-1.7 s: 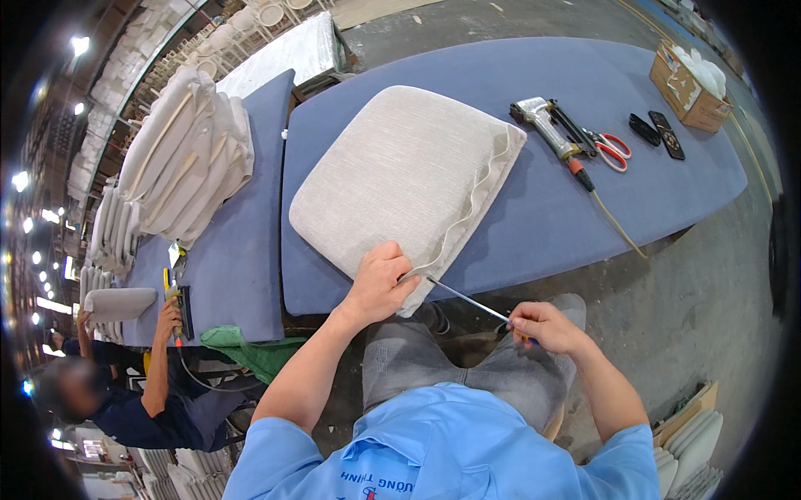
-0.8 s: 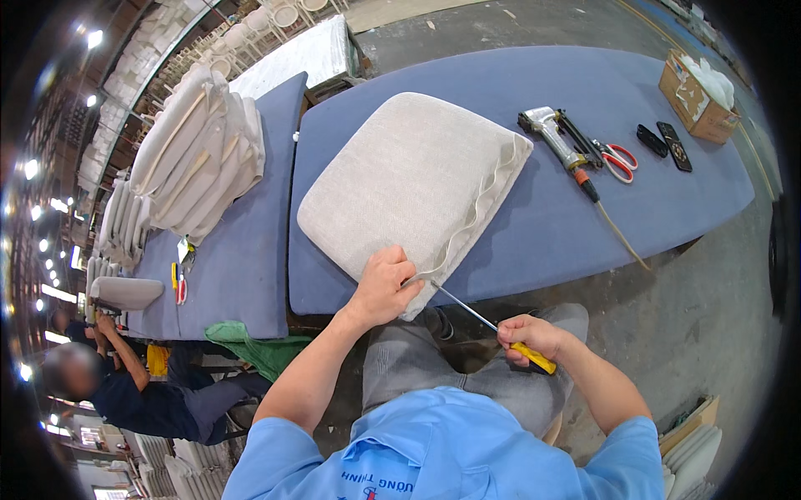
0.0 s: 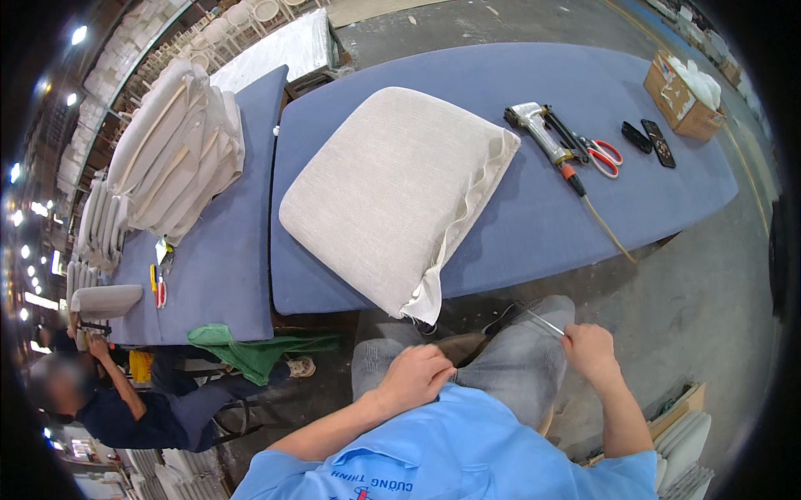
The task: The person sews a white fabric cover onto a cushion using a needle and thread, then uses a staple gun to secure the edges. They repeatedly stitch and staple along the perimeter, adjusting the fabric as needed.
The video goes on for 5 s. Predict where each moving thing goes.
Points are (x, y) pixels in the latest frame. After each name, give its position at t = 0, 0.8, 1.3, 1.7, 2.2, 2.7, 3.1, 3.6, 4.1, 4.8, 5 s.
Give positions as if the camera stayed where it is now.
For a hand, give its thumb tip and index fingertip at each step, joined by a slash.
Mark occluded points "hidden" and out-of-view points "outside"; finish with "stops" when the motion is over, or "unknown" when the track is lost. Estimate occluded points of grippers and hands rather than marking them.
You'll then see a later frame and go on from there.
off-white fabric-covered cushion: (396, 196) (390, 195) (379, 194) stops
yellow-handled screwdriver: (554, 330) (530, 174) (519, 173) stops
left hand: (447, 365)/(443, 361) (369, 307)/(360, 308) (367, 296)/(398, 304) (399, 302)/(409, 299) (405, 304)/(413, 304) (408, 305)/(417, 308) (412, 315)/(419, 320) (413, 310)/(422, 314) (415, 312)/(424, 317) (412, 312)/(421, 321) (407, 314)/(419, 319)
right hand: (561, 338)/(569, 340) (526, 177)/(535, 154) (395, 303)/(390, 297) (402, 306)/(396, 301) (396, 294)/(399, 289) (398, 297)/(401, 292) (386, 328)/(391, 324) (395, 307)/(400, 300) (404, 322)/(409, 318) (405, 314)/(395, 309) (409, 314)/(392, 305)

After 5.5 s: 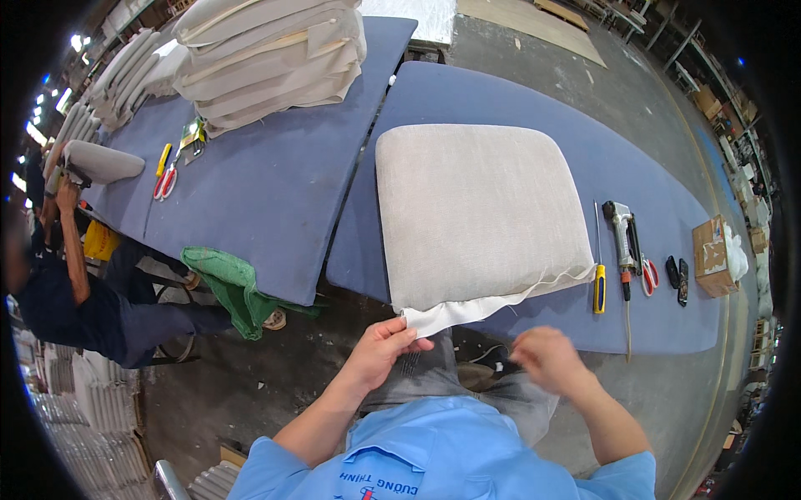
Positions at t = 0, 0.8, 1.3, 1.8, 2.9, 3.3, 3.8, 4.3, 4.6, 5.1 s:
off-white fabric-covered cushion: (481, 217) (482, 212) (486, 213) (486, 215) (478, 215) (477, 212) (477, 210) (481, 216) (490, 213) (511, 219)
yellow-handled screwdriver: (599, 259) (599, 259) (599, 259) (599, 259) (599, 259) (599, 259) (599, 259) (599, 259) (591, 254) (582, 332)
left hand: (413, 334)/(428, 325) (406, 291)/(402, 281) (418, 299)/(406, 278) (406, 298)/(404, 273) (426, 310)/(431, 304) (427, 312)/(432, 309) (431, 314)/(435, 308) (423, 335)/(416, 296) (417, 270)/(421, 258) (470, 292)/(459, 277)
right hand: (516, 356)/(518, 342) (433, 296)/(441, 286) (432, 285)/(441, 279) (433, 282)/(438, 277) (449, 318)/(438, 316) (454, 323)/(441, 320) (447, 313)/(444, 306) (555, 306)/(555, 296) (590, 280)/(599, 276) (567, 362)/(572, 348)

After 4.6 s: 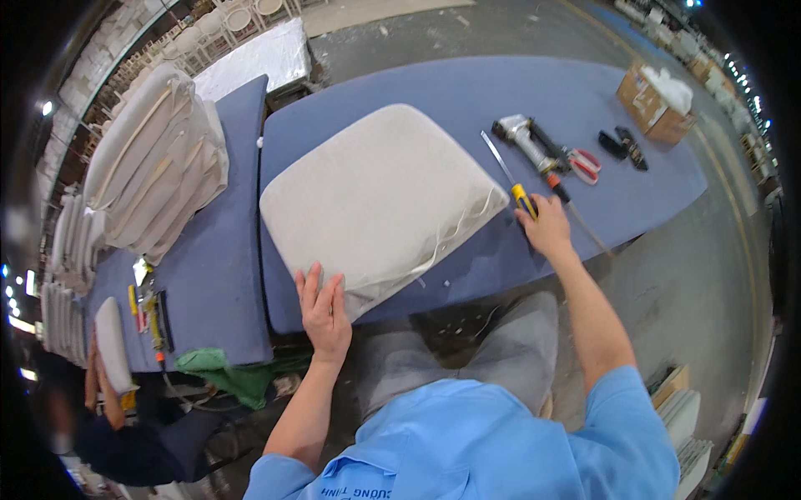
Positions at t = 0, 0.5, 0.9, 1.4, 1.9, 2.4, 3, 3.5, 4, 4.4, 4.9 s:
off-white fabric-covered cushion: (379, 206) (397, 201) (397, 203) (394, 203) (387, 203) (386, 203) (386, 202) (388, 198) stops
yellow-handled screwdriver: (512, 181) (536, 262) (496, 336) (490, 329) (497, 316) (488, 310) (484, 322) (492, 317) (490, 319) (483, 319) (479, 319)
left hand: (342, 289)/(341, 277) (392, 285)/(380, 277) (398, 286)/(386, 279) (402, 287)/(385, 285) (406, 283)/(387, 286) (407, 283)/(389, 286) (406, 280)/(388, 285) (400, 288)/(388, 289) stops
right hand: (526, 206)/(536, 197) (539, 298)/(541, 281) (520, 363)/(518, 343) (522, 357)/(520, 334) (543, 345)/(531, 318) (545, 337)/(525, 311) (514, 346)/(512, 324) (522, 342)/(520, 321) (520, 342)/(518, 321) (511, 336)/(507, 318) (503, 333)/(503, 328)

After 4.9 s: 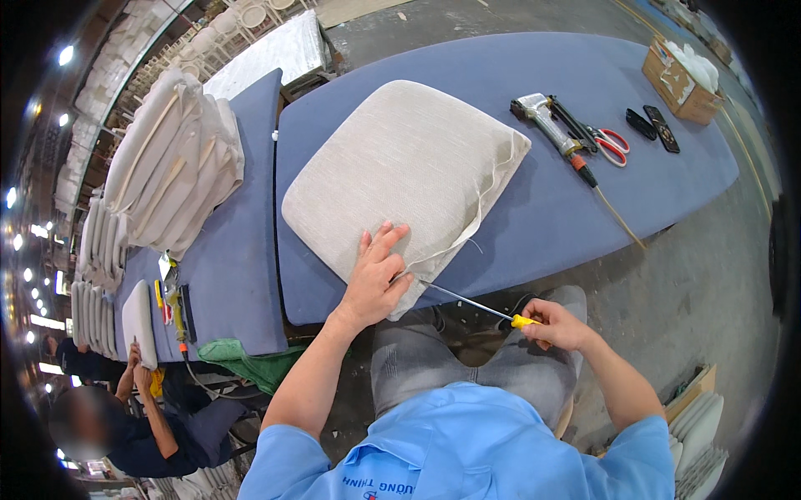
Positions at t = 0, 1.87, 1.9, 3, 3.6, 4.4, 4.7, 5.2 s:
off-white fabric-covered cushion: (400, 185) (405, 188) (406, 188) (371, 202) (367, 201) (371, 198) (372, 200) (347, 206)
yellow-handled screwdriver: (496, 312) (570, 315) (566, 316) (552, 183) stops
left hand: (409, 278)/(396, 278) (427, 313)/(428, 305) (425, 319)/(424, 308) (341, 325)/(344, 326) (368, 301)/(378, 298) (385, 306)/(391, 304) (383, 312)/(391, 307) (366, 300)/(377, 301)
right hand: (522, 327)/(523, 322) (575, 331)/(580, 330) (577, 334)/(581, 331) (411, 309)/(383, 278) (385, 316)/(376, 312) (369, 301)/(373, 298) (362, 344)/(360, 338) (360, 296)/(355, 292)

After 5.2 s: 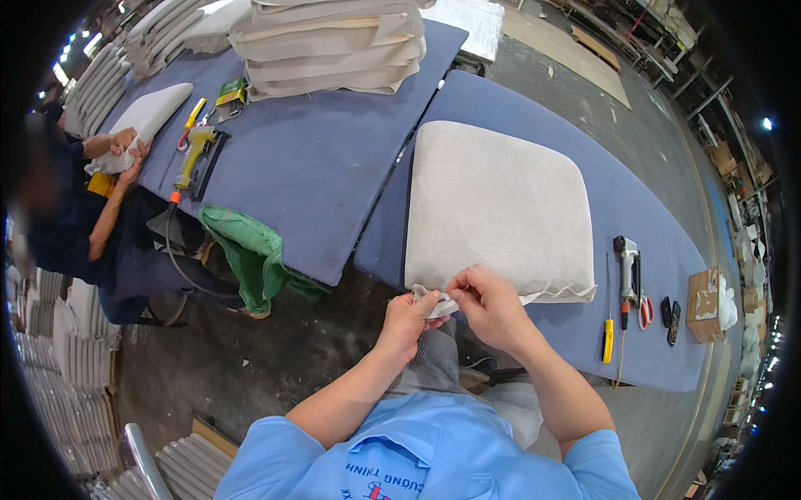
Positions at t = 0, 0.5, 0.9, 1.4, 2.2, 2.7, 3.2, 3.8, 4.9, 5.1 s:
off-white fabric-covered cushion: (499, 214) (501, 212) (500, 213) (500, 212) (499, 212) (497, 211) (496, 211) (501, 214) (585, 237) (642, 262)
left hand: (439, 292)/(444, 298) (440, 304)/(445, 302) (436, 304)/(441, 303) (432, 294)/(437, 293) (441, 295)/(445, 298) (440, 298)/(445, 297) (441, 302)/(444, 301) (437, 298)/(437, 309) (506, 281)/(519, 273) (596, 240)/(583, 236)
right hand: (459, 293)/(455, 285) (448, 312)/(441, 299) (441, 312)/(443, 303) (449, 307)/(447, 297) (457, 306)/(449, 298) (452, 309)/(448, 300) (466, 300)/(463, 299) (470, 343)/(465, 333) (544, 288)/(554, 284) (619, 241)/(622, 231)

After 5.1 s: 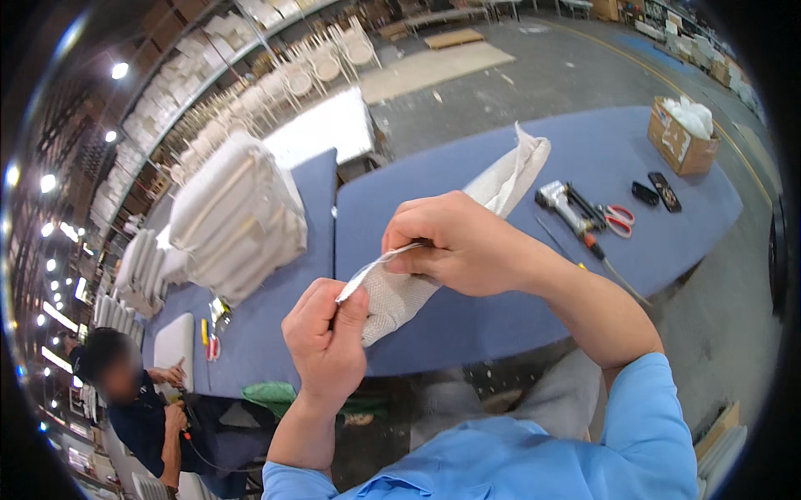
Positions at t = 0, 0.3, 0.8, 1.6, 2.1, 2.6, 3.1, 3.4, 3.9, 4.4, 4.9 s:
off-white fabric-covered cushion: (444, 250) (348, 241) (356, 232) (364, 230) (371, 233) (376, 235) (386, 239) (375, 237) (378, 236) (397, 240) (395, 241)
left hand: (359, 291)/(360, 292) (262, 251)/(280, 255) (297, 276)/(276, 262) (290, 282)/(292, 294) (289, 291)/(293, 294) (304, 301)/(307, 302) (309, 310)/(302, 297) (314, 299)/(302, 268) (306, 291)/(320, 295) (318, 279)/(335, 288) (331, 276)/(356, 264)
right hand: (397, 265)/(397, 255) (325, 245)/(306, 203) (309, 277)/(303, 244) (314, 271)/(332, 259) (320, 292)/(344, 264) (344, 285)/(352, 270) (340, 286)/(314, 258) (320, 277)/(334, 256) (331, 217)/(334, 205) (355, 266)/(362, 253) (427, 201)/(416, 180)

